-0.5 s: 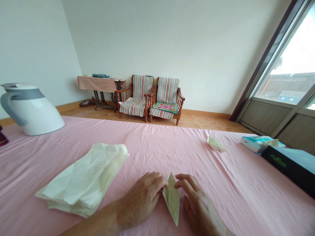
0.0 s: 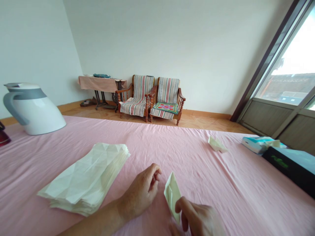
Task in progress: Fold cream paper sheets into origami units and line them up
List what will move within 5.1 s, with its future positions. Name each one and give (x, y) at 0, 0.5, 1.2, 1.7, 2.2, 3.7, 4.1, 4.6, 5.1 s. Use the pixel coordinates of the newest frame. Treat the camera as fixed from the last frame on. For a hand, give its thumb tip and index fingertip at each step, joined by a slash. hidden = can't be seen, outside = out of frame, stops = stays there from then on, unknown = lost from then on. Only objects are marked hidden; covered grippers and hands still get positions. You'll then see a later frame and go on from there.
folded cream origami unit: (172, 192) (171, 187) (195, 158) (203, 142) (204, 142) (206, 143) (203, 141) (203, 141) (205, 144)
left hand: (154, 182)/(160, 178) (155, 182)/(164, 173) (156, 182)/(165, 171) (154, 182)/(164, 173) (154, 183)/(164, 173) (155, 186)/(164, 191) stops

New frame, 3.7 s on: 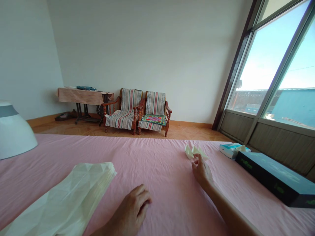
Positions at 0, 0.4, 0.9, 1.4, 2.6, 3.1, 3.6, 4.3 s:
creased cream paper sheet: (66, 200) (66, 200) (66, 200) (66, 200) (66, 200) (66, 204) (96, 204) (137, 204)
left hand: (144, 205)/(152, 209) (143, 204)/(151, 209) (144, 205)/(152, 209) (145, 204)/(153, 209) (94, 196)/(102, 183) (83, 201)/(91, 182) unknown
right hand: (189, 161)/(192, 157) (188, 160)/(191, 157) (189, 160)/(191, 156) (181, 170)/(179, 169) (165, 201)/(164, 208) (164, 201)/(163, 207) (165, 201)/(163, 207) (161, 208)/(154, 213)

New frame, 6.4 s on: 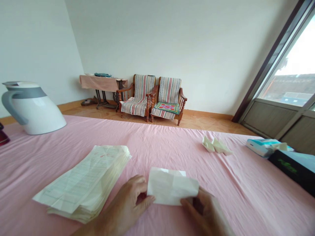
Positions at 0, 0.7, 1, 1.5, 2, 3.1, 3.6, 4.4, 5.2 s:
left hand: (153, 196)/(148, 206) (148, 197)/(156, 185) (147, 199)/(166, 191) (146, 200)/(167, 190) (148, 198)/(167, 192) (153, 201)/(164, 192) (152, 201)/(164, 192) (149, 200)/(158, 191) (159, 201)/(168, 197)
right hand: (183, 198)/(182, 201) (182, 192)/(181, 181) (181, 191)/(181, 181) (182, 189)/(182, 182) (190, 193)/(183, 184) (178, 220)/(180, 208) (170, 220)/(167, 188) (179, 193)/(180, 172) (179, 217)/(174, 184)

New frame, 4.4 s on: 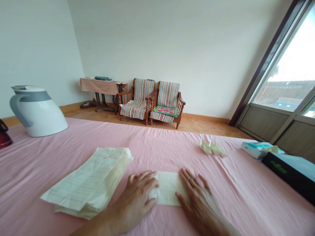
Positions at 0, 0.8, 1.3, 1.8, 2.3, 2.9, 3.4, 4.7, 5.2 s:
creased cream paper sheet: (168, 188) (169, 186) (175, 187) (173, 201) (171, 190) stops
left hand: (151, 199)/(159, 190) (160, 200)/(169, 195) (160, 191)/(170, 191) (156, 199)/(164, 205) (158, 197)/(158, 202) (156, 198)/(164, 202) (156, 197)/(166, 199) (157, 205)/(163, 205) (156, 202)/(160, 210)
right hand: (178, 192)/(180, 173) (179, 215)/(174, 184) (195, 198)/(179, 186) (187, 211)/(178, 205) (180, 197)/(177, 200) (180, 189)/(183, 200) (182, 189)/(185, 199) (177, 216)/(175, 201) (167, 225)/(163, 190)

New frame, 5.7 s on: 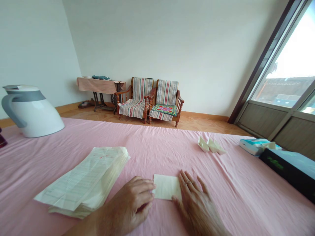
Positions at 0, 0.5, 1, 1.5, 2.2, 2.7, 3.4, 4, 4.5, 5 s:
creased cream paper sheet: (167, 187) (166, 187) (166, 187) (167, 186) (169, 187) (168, 189) (173, 191) (170, 195) (171, 193) (169, 191)
left hand: (150, 201)/(157, 206) (151, 200)/(155, 207) (151, 197)/(151, 205) (151, 198)/(155, 190) (150, 198)/(157, 187) (154, 193)/(158, 187) (162, 199)/(161, 204) (170, 212)/(164, 223) (167, 214)/(164, 226) (164, 214)/(162, 228)
right hand: (175, 195)/(177, 175) (170, 208)/(163, 197) (179, 198)/(174, 191) (178, 202)/(174, 188) (175, 203)/(173, 185) (175, 205)/(169, 195) (184, 196)/(177, 180) (194, 206)/(181, 207) (189, 207)/(183, 212) (181, 194)/(184, 202)

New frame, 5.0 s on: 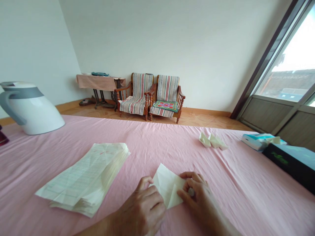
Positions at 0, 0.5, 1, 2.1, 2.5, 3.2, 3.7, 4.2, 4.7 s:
left hand: (164, 209)/(162, 223) (167, 211)/(171, 214) (165, 213)/(161, 222) (166, 212)/(171, 214) (167, 213)/(170, 215) (169, 211)/(170, 215) (162, 198)/(168, 196) (160, 198)/(160, 204) (165, 208)/(166, 216)
right hand: (181, 189)/(185, 198) (181, 189)/(185, 197) (181, 190)/(184, 197) (180, 194)/(181, 200) (186, 186)/(184, 185) (178, 213)/(170, 197) (180, 209)/(173, 196) (180, 207)/(168, 201) (173, 213)/(168, 216)

